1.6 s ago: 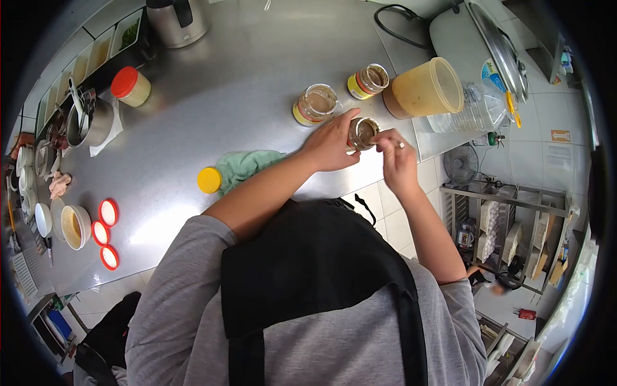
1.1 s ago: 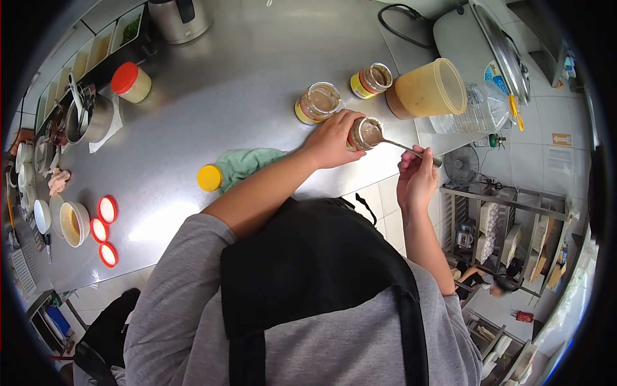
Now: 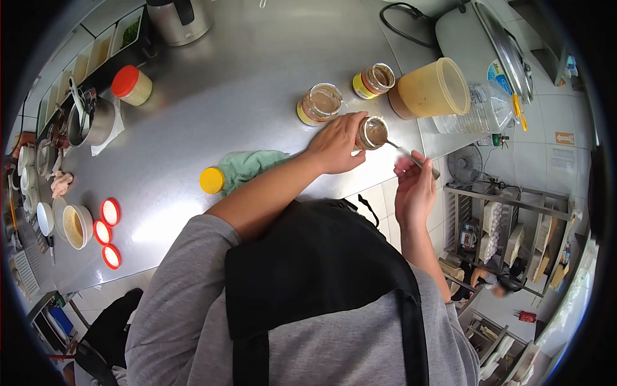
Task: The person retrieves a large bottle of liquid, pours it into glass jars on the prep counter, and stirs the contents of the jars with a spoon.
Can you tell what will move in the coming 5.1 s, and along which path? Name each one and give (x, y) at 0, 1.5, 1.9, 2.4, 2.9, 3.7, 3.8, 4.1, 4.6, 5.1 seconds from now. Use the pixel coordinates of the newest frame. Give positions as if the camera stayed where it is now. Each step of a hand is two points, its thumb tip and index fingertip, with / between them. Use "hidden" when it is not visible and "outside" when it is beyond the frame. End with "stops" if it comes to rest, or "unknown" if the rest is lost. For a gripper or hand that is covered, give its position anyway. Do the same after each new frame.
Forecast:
metal spoon: (405, 153) (408, 134) (405, 154) (408, 152) (407, 135) (404, 149) (398, 149) (387, 149) (404, 143) (410, 130)
right hand: (429, 160)/(412, 153) (439, 124)/(422, 127) (423, 157)/(410, 153) (430, 148)/(414, 150) (441, 123)/(422, 124) (424, 150)/(415, 151) (410, 150)/(403, 149) (398, 156)/(394, 149) (422, 146)/(417, 142) (434, 137)/(426, 131)

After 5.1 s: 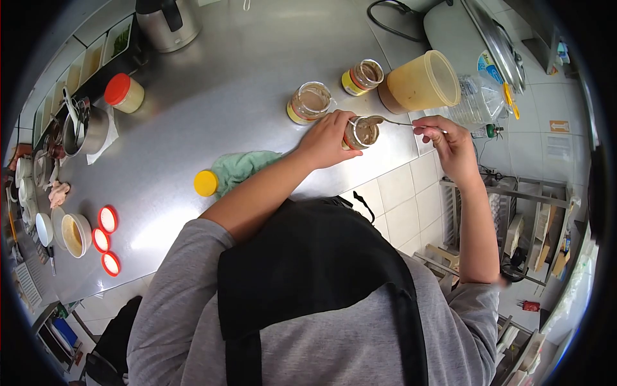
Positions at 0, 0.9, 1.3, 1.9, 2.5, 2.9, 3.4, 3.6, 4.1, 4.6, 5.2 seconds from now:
wide glass jar of brown paste: (361, 133) (359, 135) (359, 134) hidden hidden (358, 132) (338, 127) (328, 118) (322, 119) stops
small glass jar with yellow and red label: (362, 77) (362, 77) (362, 77) (362, 77) (362, 77) (362, 77) (362, 77) (362, 77) (369, 80) (387, 131) (413, 160)
metal spoon: (399, 124) (429, 133) (405, 136) (403, 142) (410, 148) (395, 145) (390, 140) (393, 121) stops
green cloth: (241, 167) (241, 167) (241, 167) (241, 167) (241, 167) (241, 167) (241, 167) (241, 167) (243, 182) (246, 177) (251, 158)
yellow lid: (205, 183) (205, 183) (205, 183) (205, 183) (205, 183) (205, 183) (205, 183) (205, 183) (207, 185) (220, 169) (235, 141)
right hand: (423, 129)/(416, 123) (445, 138)/(434, 135) (390, 140)/(391, 136) (393, 138)/(396, 141) (394, 151)/(400, 155) (381, 144)/(384, 147) (374, 136)/(371, 130) (368, 136)/(370, 117) (349, 88)/(368, 69) (372, 147)/(386, 105) (389, 96)/(364, 94)

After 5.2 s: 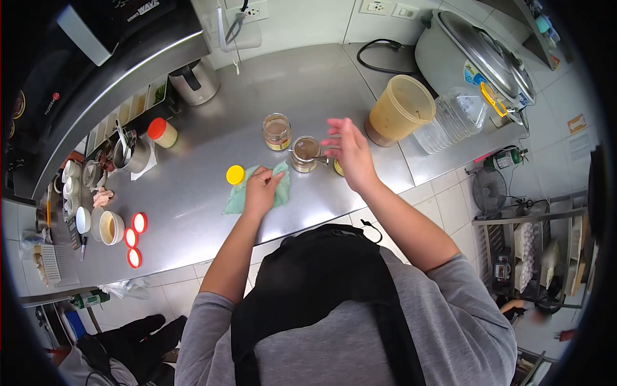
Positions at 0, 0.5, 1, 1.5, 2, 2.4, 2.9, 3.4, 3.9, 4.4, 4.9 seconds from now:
small glass jar with yellow and red label: (338, 166) (338, 166) (338, 166) (338, 166) (352, 166) (354, 158) (353, 160) (350, 161) stops
metal spoon: (321, 157) (312, 152) (329, 163) (367, 167) (374, 163) (374, 163) (369, 166) (369, 169) stops
left hand: (279, 176)/(279, 179) (276, 184)/(286, 169) (276, 185)/(274, 166) (282, 186)/(282, 180) (356, 183)/(335, 147) (359, 170)/(339, 143) (359, 172)/(339, 145) (355, 172)/(336, 139) (357, 174)/(339, 146) stops
right hand: (337, 123)/(323, 127) (314, 147)/(314, 145) (354, 161)/(343, 159) (372, 167)/(370, 163) (369, 159)/(374, 161) (378, 168)/(382, 170) (368, 173)/(376, 174) (368, 177)/(373, 178) (365, 177)/(372, 178) (362, 178)/(369, 179) (361, 174)/(368, 176)

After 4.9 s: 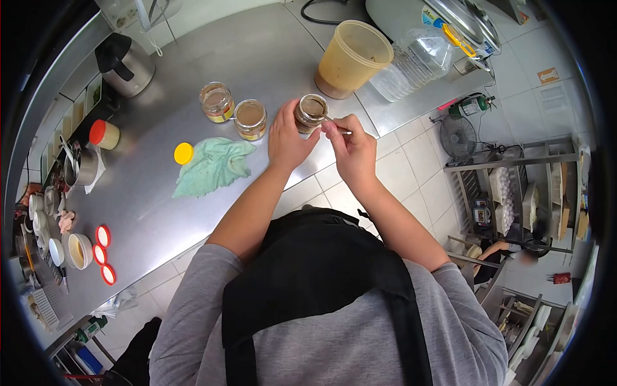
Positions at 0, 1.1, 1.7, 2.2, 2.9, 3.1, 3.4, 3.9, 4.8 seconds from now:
metal spoon: (330, 120) (334, 125) (333, 127) (328, 128) (332, 128) (336, 133) (337, 137) (331, 144) (329, 124)
right hand: (324, 125)/(333, 126) (333, 130)/(341, 130) (326, 133)/(337, 132) (322, 135)/(332, 134) (325, 127)/(335, 128) (331, 136)/(339, 135) (329, 141)/(338, 138) (321, 145)/(330, 142) (321, 124)/(331, 127)

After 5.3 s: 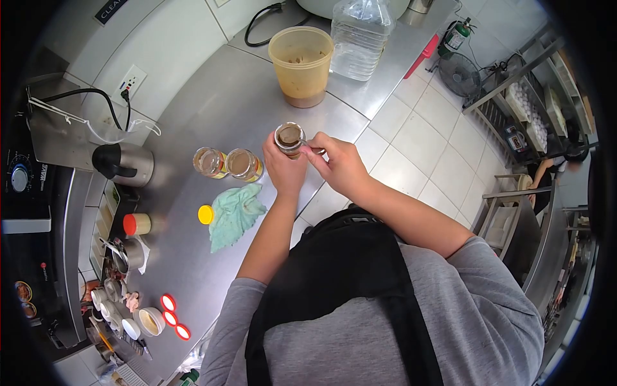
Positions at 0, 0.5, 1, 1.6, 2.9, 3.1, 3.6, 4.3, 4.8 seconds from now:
metal spoon: (308, 146) (307, 148) (306, 148) (304, 148) (312, 156) (310, 158) (307, 157) (307, 161) (307, 156)
right hand: (303, 153)/(312, 149) (300, 155)/(310, 151) (300, 153)/(310, 149) (297, 153)/(304, 147) (308, 162)/(312, 154) (306, 166)/(310, 159) (312, 173)/(310, 169) (311, 167)/(308, 164) (307, 163)/(305, 156)

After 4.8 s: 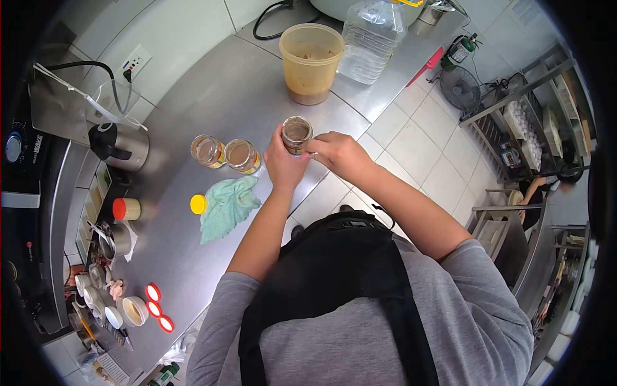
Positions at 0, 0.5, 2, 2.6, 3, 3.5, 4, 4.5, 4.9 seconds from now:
metal spoon: (308, 150) (317, 131) (299, 150) (312, 134) (314, 142) (307, 145) (309, 144) (307, 152) (304, 152)
right hand: (308, 157)/(307, 150) (316, 135)/(319, 131) (304, 163)/(294, 157) (310, 139)/(312, 132) (313, 153)/(313, 145) (307, 152)/(306, 144) (314, 158)/(311, 147) (312, 165)/(301, 157) (310, 164)/(300, 159)

